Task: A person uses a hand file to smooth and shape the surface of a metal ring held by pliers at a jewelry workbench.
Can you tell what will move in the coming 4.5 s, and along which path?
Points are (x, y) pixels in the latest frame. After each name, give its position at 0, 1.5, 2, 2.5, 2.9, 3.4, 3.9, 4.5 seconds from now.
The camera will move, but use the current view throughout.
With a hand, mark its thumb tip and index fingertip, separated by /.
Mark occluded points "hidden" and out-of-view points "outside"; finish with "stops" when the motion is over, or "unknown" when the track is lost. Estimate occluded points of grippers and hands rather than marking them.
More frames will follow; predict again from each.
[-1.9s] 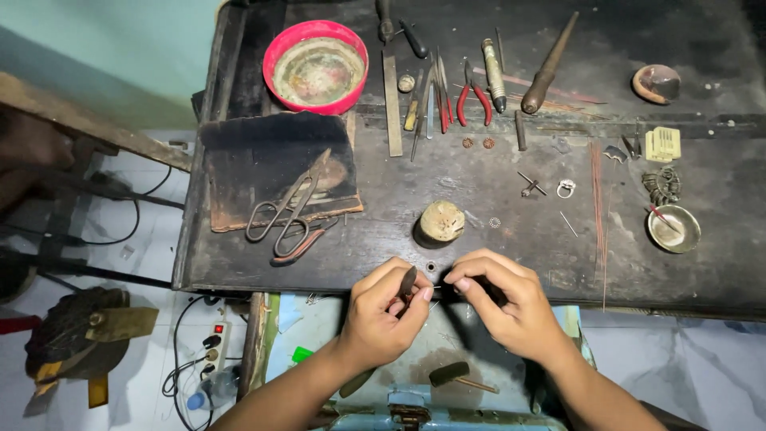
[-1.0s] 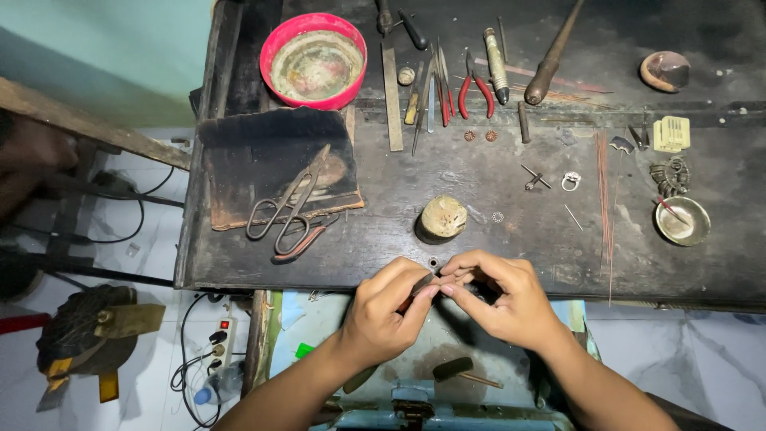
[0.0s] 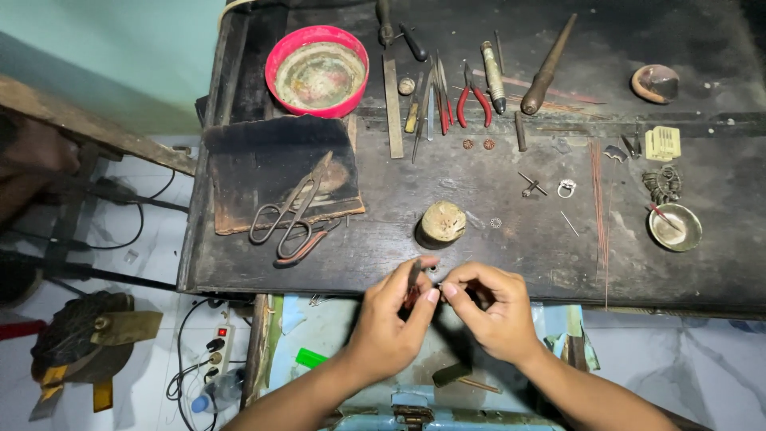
red-handled flat-nose pliers: (413, 280) (426, 291) (424, 298) (426, 300) (427, 300) (426, 299) (424, 301) (426, 310)
small bent silver wire piece: (438, 287) (446, 289) (439, 297) (441, 300) (442, 300) (441, 298) (443, 298) (451, 302)
left hand: (433, 292)/(436, 264) (424, 303)/(429, 287) (399, 301)/(427, 287) (395, 298)/(424, 293) (390, 303)/(425, 292) (402, 304)/(428, 292) (420, 308)/(411, 309) (436, 316)/(426, 339)
right hand: (445, 284)/(448, 295) (458, 289)/(465, 302) (449, 298)/(453, 309) (446, 300)/(453, 310) (448, 300)/(453, 312) (449, 298)/(454, 310) (446, 297)/(446, 284) (456, 302)/(457, 298)

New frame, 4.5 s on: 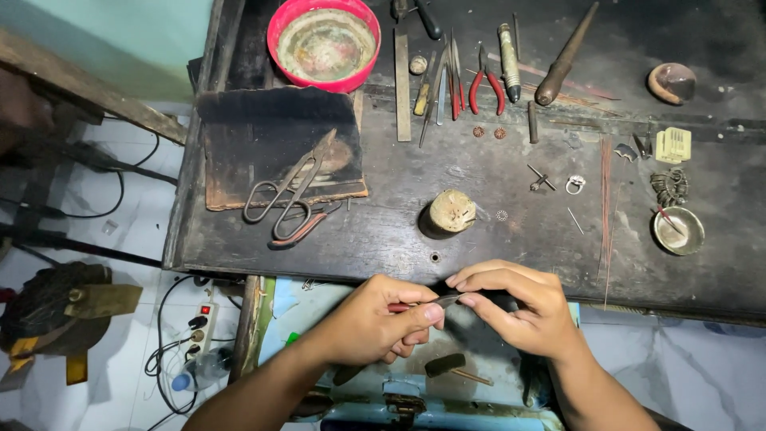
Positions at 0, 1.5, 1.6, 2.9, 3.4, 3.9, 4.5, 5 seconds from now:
red-handled flat-nose pliers: (431, 303) (438, 310) (438, 309) (428, 273) (418, 239) (420, 237) (427, 243) (418, 233)
small bent silver wire piece: (458, 296) (461, 303) (462, 302) (447, 262) (434, 233) (432, 230) (435, 235) (429, 226)
left hand: (442, 310)/(429, 332) (442, 319)/(434, 339) (444, 316)/(428, 338) (431, 280)/(404, 300) (414, 248)/(412, 265) (419, 243)/(417, 263) (428, 245)/(439, 267) (417, 239)/(426, 261)
right hand: (464, 296)/(464, 292) (467, 297)/(467, 299) (469, 296)/(468, 298) (447, 274)/(464, 256) (441, 237)/(472, 199) (438, 226)/(470, 200) (438, 229)/(470, 203) (455, 226)/(460, 185)

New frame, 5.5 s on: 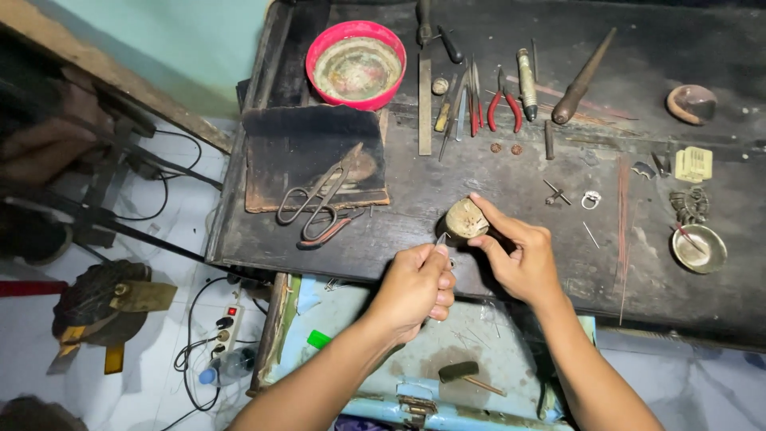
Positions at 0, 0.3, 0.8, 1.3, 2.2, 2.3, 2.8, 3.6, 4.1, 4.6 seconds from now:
red-handled flat-nose pliers: (439, 244) (444, 245) (449, 244) (450, 244) (443, 289) (441, 289) (437, 267) (402, 267) (342, 211) (355, 216)
small bent silver wire piece: (445, 235) (447, 235) (446, 234) (445, 234) (449, 274) (449, 273) (451, 257) hidden hidden hidden
left hand: (442, 249)/(454, 268) (451, 251)/(464, 265) (465, 253)/(474, 265) (465, 244)/(478, 261) (456, 299)/(453, 319) (454, 298)/(452, 319) (441, 280)/(438, 300) (409, 251)/(424, 269) (351, 210)/(366, 217) (369, 216)/(380, 223)
right hand: (469, 238)/(474, 200) (471, 239)/(475, 201) (493, 233)/(477, 198) (492, 238)/(478, 199) (457, 279)/(456, 271) (454, 283)/(455, 270) (463, 266)/(462, 247) (461, 260)/(457, 260) (437, 267)/(433, 264) (532, 231)/(527, 226)

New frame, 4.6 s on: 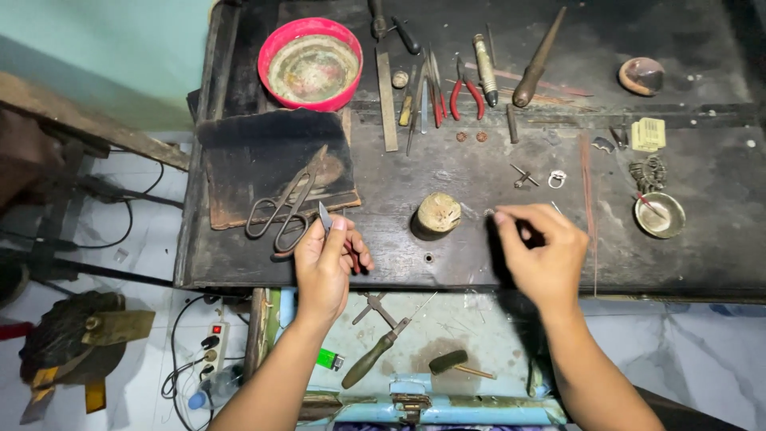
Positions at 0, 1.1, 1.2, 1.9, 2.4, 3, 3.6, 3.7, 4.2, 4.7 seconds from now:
red-handled flat-nose pliers: (326, 220) (336, 231) (336, 231) (393, 273) (403, 282) (397, 274) (411, 270) (419, 283) (426, 285) (404, 275)
left hand: (340, 219)/(352, 224) (355, 227)/(360, 231) (355, 227)/(361, 231) (417, 275)/(419, 263) (422, 279)/(425, 286) (421, 283)/(418, 289) (431, 297)/(430, 249) (438, 308)/(435, 244) (441, 310)/(432, 246) (421, 279)/(421, 287)
right hand: (502, 215)/(496, 211) (461, 247)/(464, 245) (460, 246)/(463, 247) (463, 251)/(459, 263) (433, 277)/(439, 269) (431, 283)/(432, 276) (444, 272)/(446, 282) (445, 273)/(448, 283) (440, 276)/(444, 286) (435, 283)/(438, 289)

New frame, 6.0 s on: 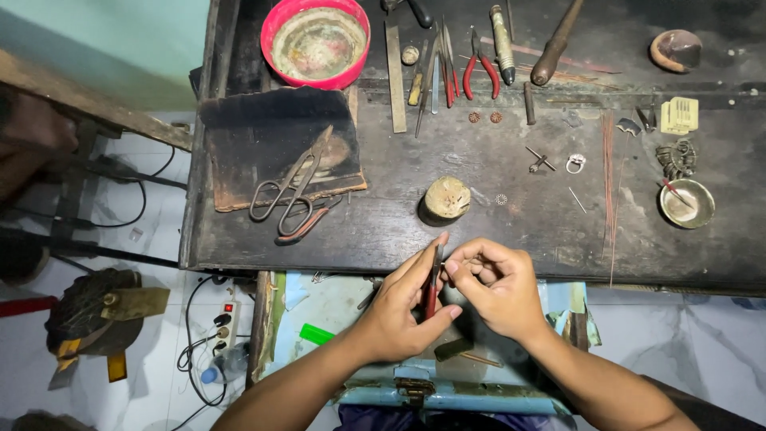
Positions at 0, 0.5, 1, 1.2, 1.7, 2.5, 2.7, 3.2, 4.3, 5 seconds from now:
red-handled flat-nose pliers: (434, 273) (429, 258) (431, 275) (431, 274) (429, 273) (429, 274) (430, 274) (437, 282) (435, 296) (435, 299)
small bent silver wire piece: (444, 265) (449, 249) (449, 272) (449, 272) (447, 271) (444, 271) (445, 272) (452, 280) (466, 292) (465, 290)
left hand: (457, 310)/(442, 236) (429, 272)/(445, 229) (429, 284)/(443, 264) (424, 281)/(440, 262) (418, 275)/(433, 260) (414, 274)/(433, 261) (416, 275)/(433, 261) (425, 287)/(444, 274) (438, 306)/(450, 318) (434, 310)/(456, 319)
right hand: (452, 263)/(453, 272) (462, 251)/(461, 256) (455, 272)/(457, 279) (455, 271)/(457, 278) (451, 272)/(455, 278) (448, 273)/(451, 277) (448, 272)/(451, 278) (456, 278)/(459, 283) (471, 289)/(470, 287) (472, 286)/(471, 284)

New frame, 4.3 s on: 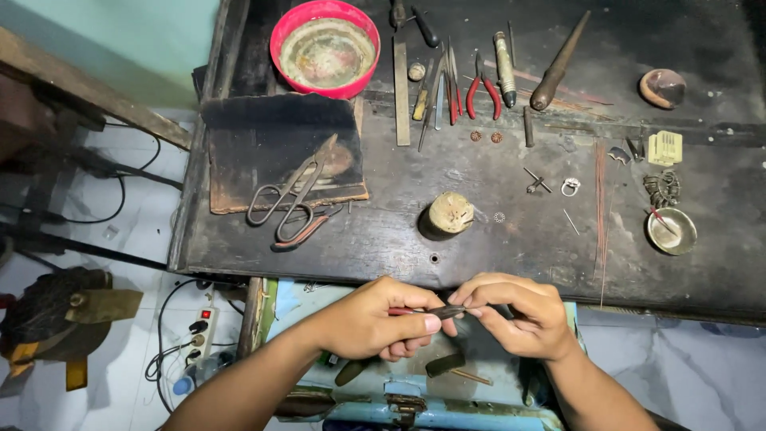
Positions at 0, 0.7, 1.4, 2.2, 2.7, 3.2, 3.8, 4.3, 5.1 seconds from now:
red-handled flat-nose pliers: (436, 312) (437, 315) (437, 312) (444, 304) (445, 307) (446, 304) (441, 286) (434, 274) (435, 285)
small bent silver wire piece: (467, 309) (467, 307) (462, 303) (466, 289) (467, 292) (465, 290) (458, 275) (451, 264) (454, 275)
left hand: (439, 322)/(450, 335) (436, 327)/(456, 336) (442, 324)/(417, 339) (449, 313)/(428, 330) (451, 319)/(455, 337) (449, 313)/(435, 336) (442, 296)/(426, 318) (435, 285)/(410, 297) (435, 296)/(417, 315)
right hand: (473, 307)/(471, 305) (474, 303)/(472, 301) (469, 302)/(467, 294) (472, 288)/(471, 288) (478, 287)/(474, 290) (471, 285)/(470, 289) (458, 277)/(469, 272) (451, 264)/(458, 264) (463, 276)/(460, 275)

